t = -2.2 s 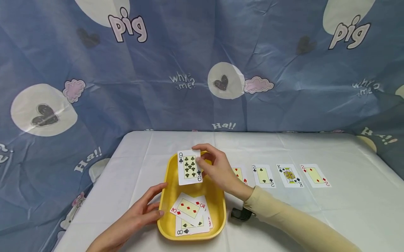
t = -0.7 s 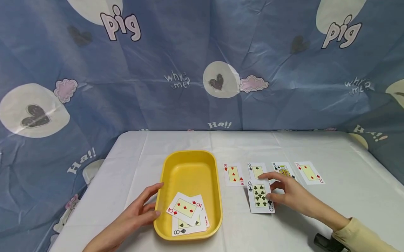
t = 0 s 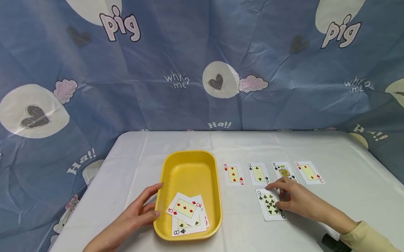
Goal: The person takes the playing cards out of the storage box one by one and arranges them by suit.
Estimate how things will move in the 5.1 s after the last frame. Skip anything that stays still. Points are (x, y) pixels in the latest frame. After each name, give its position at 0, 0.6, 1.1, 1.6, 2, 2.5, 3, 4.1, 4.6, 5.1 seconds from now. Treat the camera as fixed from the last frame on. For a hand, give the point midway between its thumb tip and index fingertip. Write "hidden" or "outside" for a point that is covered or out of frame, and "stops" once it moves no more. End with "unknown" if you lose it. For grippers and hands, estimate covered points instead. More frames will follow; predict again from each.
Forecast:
three of diamonds card: (184, 207) (184, 207) (184, 207) (184, 207) (184, 207) (184, 209) (182, 215) (180, 176) (186, 169) (213, 167)
right hand: (266, 197) (255, 184) (224, 185) (198, 194) (182, 192) (174, 199) (175, 209) (179, 163) (187, 159) (214, 156)

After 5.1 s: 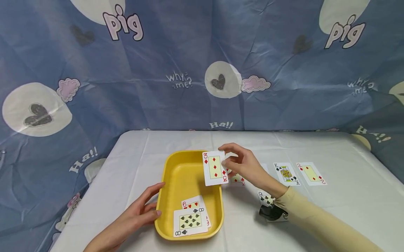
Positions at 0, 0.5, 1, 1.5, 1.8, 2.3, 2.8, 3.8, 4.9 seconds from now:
three of diamonds card: (215, 167) (249, 168) (284, 173) (320, 192) (329, 201) (336, 204) stops
right hand: (216, 156) (248, 157) (281, 162) (313, 180) (322, 189) (327, 192) (322, 188) (248, 174) (178, 200)

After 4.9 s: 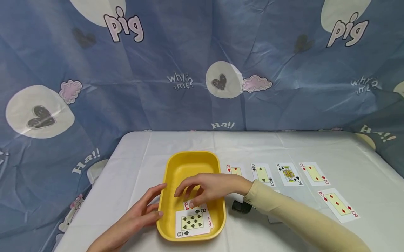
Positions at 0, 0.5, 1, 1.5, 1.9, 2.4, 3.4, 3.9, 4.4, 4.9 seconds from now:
eight of spades card: (193, 222) (192, 222) (186, 209) (185, 213) (184, 193) (184, 167) (223, 157) (265, 172) (303, 200) (305, 205)
right hand: (179, 201) (180, 206) (178, 198) (179, 207) (179, 185) (182, 160) (224, 149) (262, 162) (296, 188) (298, 195)

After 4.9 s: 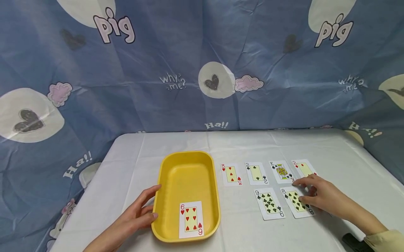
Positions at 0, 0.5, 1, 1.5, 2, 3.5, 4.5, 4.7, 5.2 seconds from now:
six of hearts card: (191, 219) (191, 219) (191, 219) (191, 219) (191, 219) (184, 211) (181, 208) (180, 200) (179, 184)
right hand: (291, 192) (278, 179) (242, 184) (209, 191) (181, 198) (171, 193) (173, 203) (171, 194) (171, 171)

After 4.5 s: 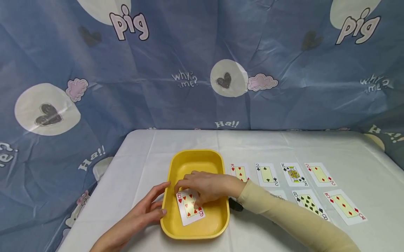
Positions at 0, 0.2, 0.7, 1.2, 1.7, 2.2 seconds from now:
six of hearts card: (190, 206) (189, 198) (188, 182) (196, 157) (233, 170) (246, 202)
right hand: (181, 200) (181, 191) (181, 168) (198, 147) (231, 159) (242, 191)

